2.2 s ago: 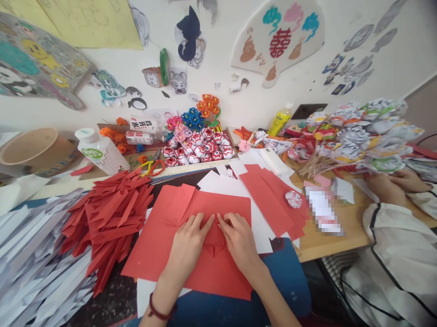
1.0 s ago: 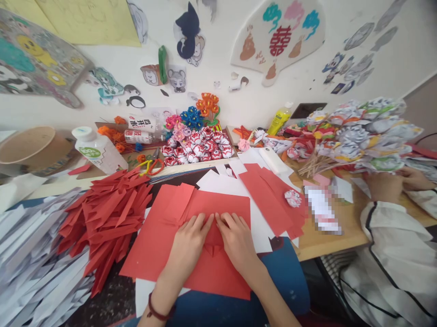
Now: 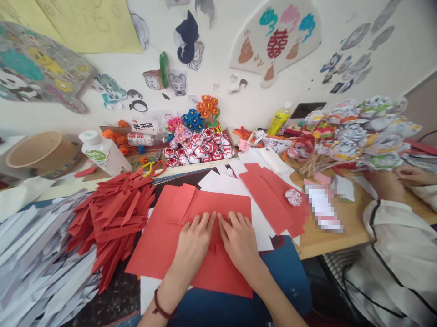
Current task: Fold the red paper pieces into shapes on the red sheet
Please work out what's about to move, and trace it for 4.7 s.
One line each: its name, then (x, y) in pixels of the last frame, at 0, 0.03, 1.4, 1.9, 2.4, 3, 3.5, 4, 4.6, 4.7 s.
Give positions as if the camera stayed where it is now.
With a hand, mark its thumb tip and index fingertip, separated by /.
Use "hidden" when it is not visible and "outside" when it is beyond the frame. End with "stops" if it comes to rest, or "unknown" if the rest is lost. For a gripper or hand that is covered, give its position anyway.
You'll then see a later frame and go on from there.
small red paper piece: (216, 235) (216, 235) (217, 236) (216, 226) (214, 212) stops
left hand: (203, 228)/(214, 213) (202, 228)/(214, 213) (207, 221)/(205, 223) (213, 215)/(211, 217) (202, 213)/(202, 214) (202, 209)/(206, 209) (203, 208)/(209, 207) (203, 215)/(212, 209) (203, 217)/(210, 212) (203, 217)/(210, 212)
right hand: (224, 223)/(219, 214) (224, 223)/(219, 215) (227, 230)/(222, 227) (223, 214)/(222, 217) (225, 208)/(224, 209) (222, 206)/(221, 207) (224, 204)/(217, 205) (227, 208)/(217, 207) (226, 212)/(219, 213) (226, 212)/(219, 214)

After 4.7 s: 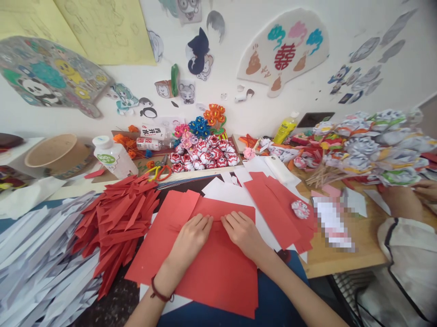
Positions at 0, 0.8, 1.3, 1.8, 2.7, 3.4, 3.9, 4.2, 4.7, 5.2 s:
small red paper piece: (217, 223) (217, 224) (217, 224) (217, 224) (215, 216) (212, 230) stops
left hand: (206, 226)/(213, 220) (203, 231)/(214, 218) (210, 219)/(211, 221) (214, 222)/(213, 223) (202, 207)/(205, 203) (201, 227)/(202, 230) (198, 226)/(206, 227) (199, 228)/(206, 227) (200, 231)/(207, 229) (201, 233)/(208, 227)
right hand: (230, 222)/(223, 223) (237, 233)/(221, 217) (231, 225)/(221, 218) (223, 223)/(223, 223) (224, 217)/(225, 220) (222, 225)/(224, 226) (222, 225)/(221, 227) (223, 223)/(217, 226) (223, 225)/(223, 232) (219, 228)/(218, 227)

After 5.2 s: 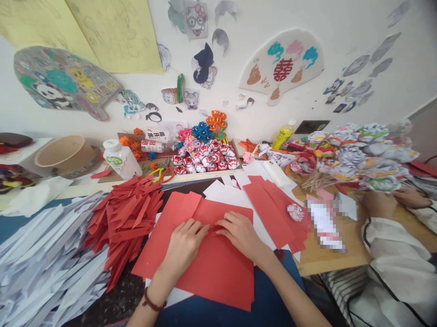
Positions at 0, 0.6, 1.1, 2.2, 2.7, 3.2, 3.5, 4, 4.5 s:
small red paper piece: (212, 231) (213, 229) (213, 229) (213, 232) (213, 230) (214, 234) (214, 236) (211, 242) (209, 248)
left hand: (203, 232)/(209, 227) (204, 235)/(210, 228) (202, 235)/(209, 229) (199, 237)/(209, 225) (207, 228)/(206, 228) (200, 241)/(207, 239) (202, 240)/(207, 238) (207, 242)/(203, 247) (201, 250)/(199, 260)
right hand: (219, 227)/(218, 227) (222, 227)/(218, 228) (222, 231)/(219, 235) (228, 235)/(217, 226) (222, 228)/(217, 226) (227, 233)/(225, 236) (225, 235)/(222, 232) (218, 239)/(217, 241) (222, 238)/(215, 248)

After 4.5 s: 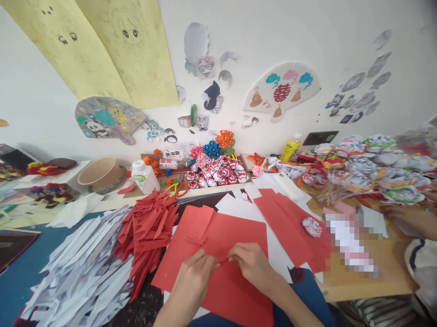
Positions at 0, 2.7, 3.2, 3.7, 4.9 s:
small red paper piece: (224, 261) (234, 255) (238, 245) (238, 245) (236, 237)
left hand: (217, 262)/(215, 273) (219, 269)/(228, 256) (224, 261)/(233, 249) (221, 257)/(229, 249) (227, 260)/(236, 245)
right hand: (236, 251)/(229, 261) (423, 201)/(406, 214) unknown

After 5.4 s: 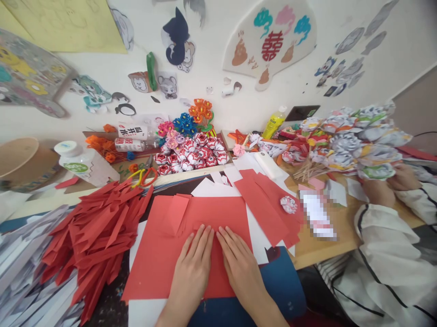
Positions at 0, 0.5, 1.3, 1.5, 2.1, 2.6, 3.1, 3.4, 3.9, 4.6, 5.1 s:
small red paper piece: (215, 233) (215, 233) (214, 233) (214, 233) (207, 235) (208, 236) (206, 235) (208, 235) (214, 238) (225, 230) (211, 210)
left hand: (204, 252)/(213, 233) (205, 252)/(214, 232) (205, 250)/(214, 233) (207, 251)/(213, 233) (191, 248)/(198, 229) (196, 249)/(201, 231) (193, 248)/(199, 230) (193, 248)/(199, 231) (195, 249)/(201, 232) (208, 234)/(217, 229) (203, 213)/(206, 217)
right hand: (231, 252)/(217, 233) (231, 253)/(217, 233) (231, 252)/(217, 233) (225, 246)/(216, 233) (224, 244)/(216, 232) (217, 247)/(207, 229) (227, 244)/(208, 230) (237, 244)/(217, 231) (252, 247)/(231, 236) (253, 239)/(236, 227) (219, 205)/(217, 203)

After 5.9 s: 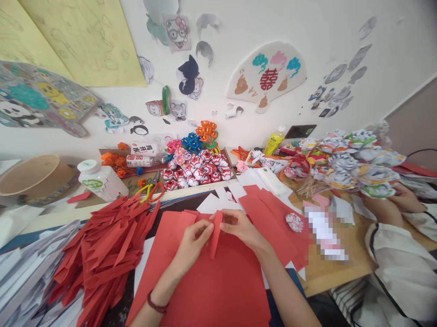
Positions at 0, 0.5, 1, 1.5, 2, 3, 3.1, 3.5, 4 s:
small red paper piece: (214, 233) (217, 236) (220, 262) stops
left hand: (213, 224)/(215, 234) (214, 233)/(218, 236) (213, 245)/(212, 254) (208, 243)/(210, 245) (209, 248)/(214, 240) (208, 251)/(217, 239) (208, 251)/(216, 240) (206, 252)/(215, 238) (198, 263)/(214, 240)
right hand: (218, 226)/(213, 219) (219, 227)/(218, 228) (226, 243)/(228, 254) (226, 239)/(223, 244) (229, 246)/(219, 239) (232, 247)/(220, 238) (232, 248)/(220, 238) (232, 250)/(220, 238) (232, 252)/(220, 237)

